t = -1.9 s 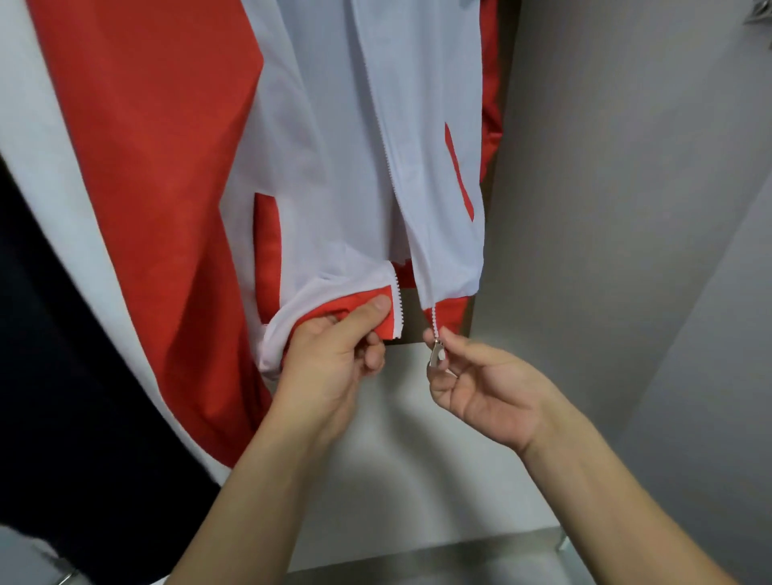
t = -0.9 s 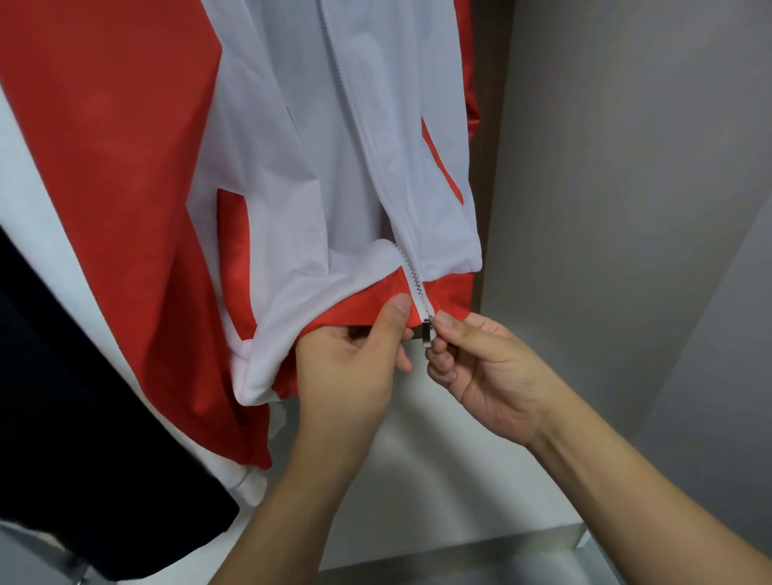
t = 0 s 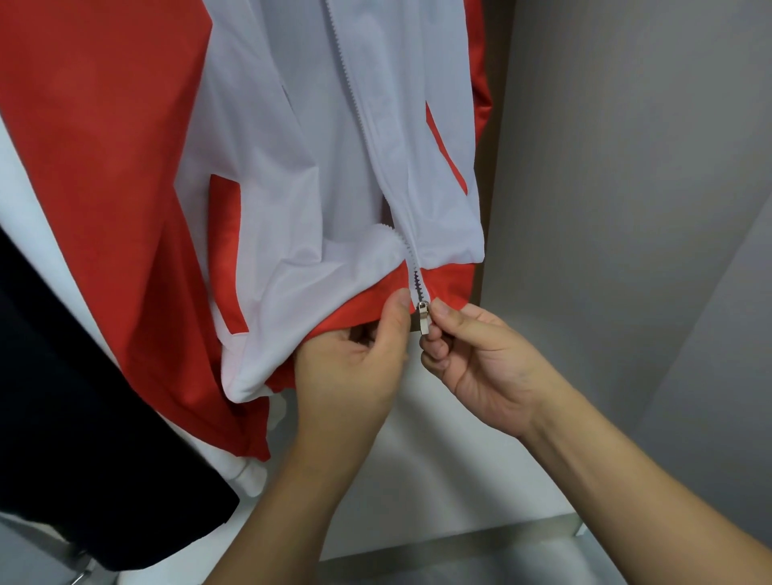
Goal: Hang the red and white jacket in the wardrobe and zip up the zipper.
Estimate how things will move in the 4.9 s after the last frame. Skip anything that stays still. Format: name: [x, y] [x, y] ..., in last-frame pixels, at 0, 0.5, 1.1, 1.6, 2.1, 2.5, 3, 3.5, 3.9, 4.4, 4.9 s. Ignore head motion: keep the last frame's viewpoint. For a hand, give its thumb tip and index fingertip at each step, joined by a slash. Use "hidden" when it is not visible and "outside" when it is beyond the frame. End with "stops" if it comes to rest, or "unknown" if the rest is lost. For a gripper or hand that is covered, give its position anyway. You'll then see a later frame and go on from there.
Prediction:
red and white jacket: [271, 163] [274, 168] [281, 172] [281, 172] [283, 172] [281, 171] [282, 177] [280, 175] [281, 171] [270, 111] outside
left hand: [400, 290]/[405, 320] [414, 298]/[415, 315] [411, 307]/[396, 364] [420, 329]/[398, 353] [402, 329]/[388, 348] [386, 319]/[371, 351] [397, 311]/[387, 328] [379, 298]/[383, 321] [321, 275]/[331, 287] [426, 235]/[420, 251] [377, 62]/[378, 78]
right hand: [426, 303]/[438, 320] [427, 300]/[429, 315] [431, 298]/[439, 310] [432, 304]/[433, 306] [429, 304]/[432, 310] [420, 314]/[420, 329] [417, 312]/[426, 332] [398, 329]/[402, 336] [409, 341]/[416, 346] [407, 313]/[402, 295] [421, 276]/[452, 295]

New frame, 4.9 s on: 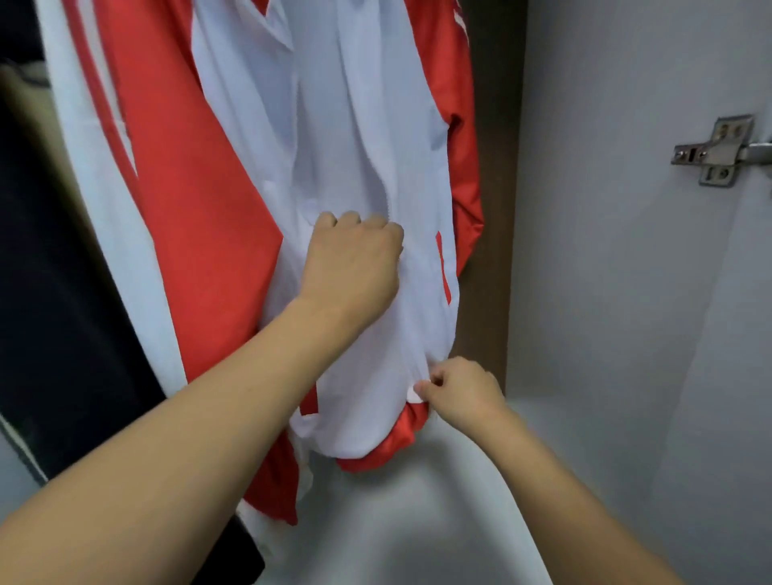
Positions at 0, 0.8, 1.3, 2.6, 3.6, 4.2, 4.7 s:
red and white jacket: [308, 199] [323, 185] [320, 144] [337, 103] outside outside hidden
left hand: [378, 243]/[378, 254] [329, 35]/[339, 48] outside outside unknown
right hand: [419, 379]/[442, 398] [374, 237]/[400, 245] [363, 129]/[383, 134] [411, 44]/[431, 5] unknown

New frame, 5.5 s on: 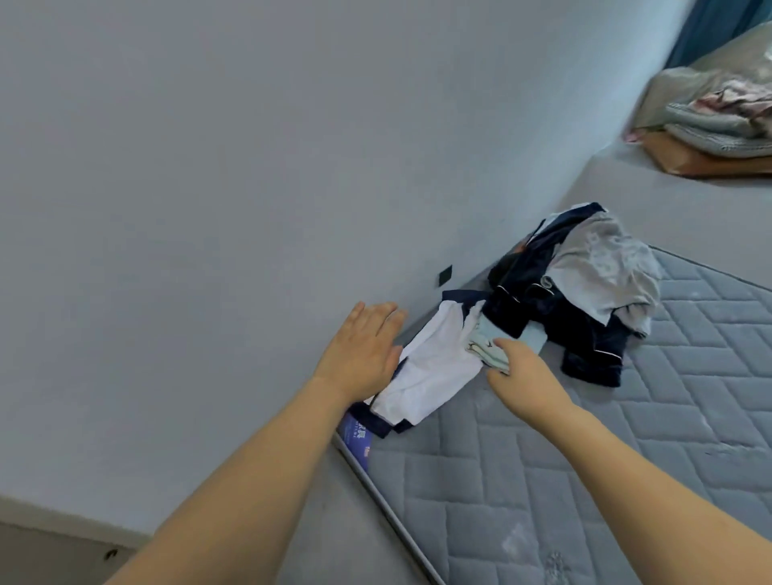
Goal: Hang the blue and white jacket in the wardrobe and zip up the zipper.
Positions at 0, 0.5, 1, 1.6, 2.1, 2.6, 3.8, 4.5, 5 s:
blue and white jacket: [428, 362] [428, 362] [427, 368] [409, 386] [426, 381] outside hidden hidden hidden
left hand: [393, 347]/[396, 313] [417, 324]/[422, 313] [410, 372]/[420, 364] [409, 344]/[405, 340] [451, 354]/[459, 355] outside unknown
right hand: [492, 371]/[494, 341] [486, 348]/[491, 345] [460, 370]/[462, 375] [438, 346]/[461, 346] [481, 394]/[480, 385] outside unknown

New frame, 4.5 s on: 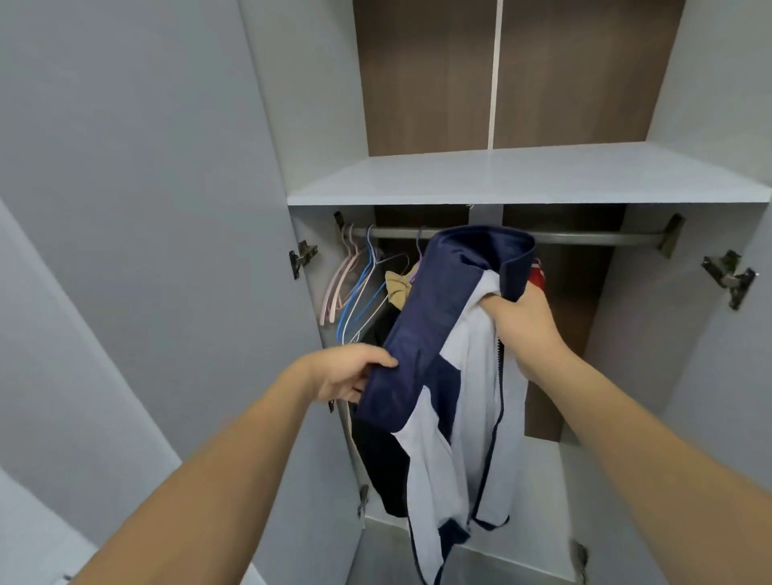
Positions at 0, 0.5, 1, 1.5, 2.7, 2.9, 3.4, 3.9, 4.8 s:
blue and white jacket: [452, 392] [460, 351] [453, 351] [455, 366] [552, 420] [575, 426] [611, 438] [596, 437] [614, 402]
white hanger: [364, 296] [364, 296] [378, 276] [370, 266] [453, 350] [487, 369] [501, 360] [561, 359] [560, 301]
left hand: [396, 366]/[397, 372] [380, 284]/[376, 291] [381, 286]/[375, 290] [357, 292]/[366, 291] [431, 337]/[470, 354] [455, 353]/[501, 373] [458, 334]/[502, 340] [525, 342]/[575, 349] [502, 401]/[503, 399]
right hand: [479, 293]/[485, 286] [461, 282]/[461, 285] [460, 290]/[459, 292] [469, 317]/[461, 305] [605, 270]/[599, 283] [623, 278]/[622, 285] [686, 272]/[689, 285] [630, 291]/[633, 297] [625, 233]/[649, 245]

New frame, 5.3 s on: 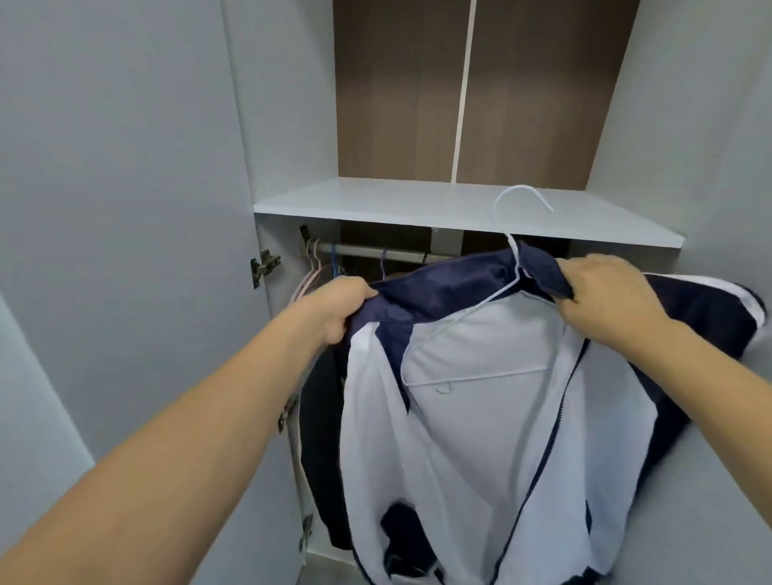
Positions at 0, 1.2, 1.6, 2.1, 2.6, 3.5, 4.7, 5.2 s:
blue and white jacket: [507, 416] [477, 399] [485, 363] [480, 377] [471, 405] [449, 410] [455, 446] [455, 447]
white hanger: [501, 320] [480, 291] [495, 274] [502, 301] [502, 301] hidden hidden hidden
left hand: [371, 301]/[384, 305] [463, 308]/[467, 303] [486, 285]/[483, 282] [490, 306]/[489, 304] [497, 383]/[486, 354] [466, 500]/[458, 503] [474, 505]/[478, 500] [477, 489]/[477, 491]
right hand: [557, 292]/[567, 292] [510, 312]/[506, 313] [530, 303]/[524, 303] [516, 345]/[515, 340] [518, 407]/[517, 411] [499, 485]/[496, 484] [491, 522]/[487, 518] [487, 510]/[487, 504]

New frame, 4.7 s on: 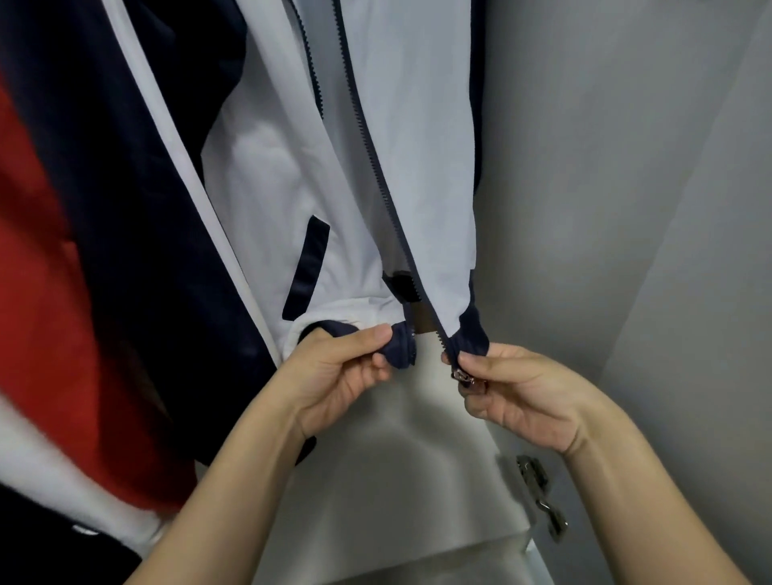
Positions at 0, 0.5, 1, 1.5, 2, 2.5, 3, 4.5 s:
blue and white jacket: [289, 181] [289, 180] [293, 185] [294, 189] [295, 188] [299, 193] [303, 192] [273, 202]
left hand: [398, 337]/[404, 324] [394, 292]/[396, 305] [405, 295]/[407, 308] [415, 310]/[401, 321] [397, 340]/[353, 383] [447, 345]/[409, 366] [437, 339]/[426, 355] [384, 297]/[385, 309]
right hand: [455, 365]/[440, 361] [437, 334]/[432, 322] [433, 322]/[435, 317] [436, 318]/[437, 320] [442, 322]/[440, 323] [446, 322]/[440, 319] [444, 321]/[471, 333] [423, 354]/[452, 316]

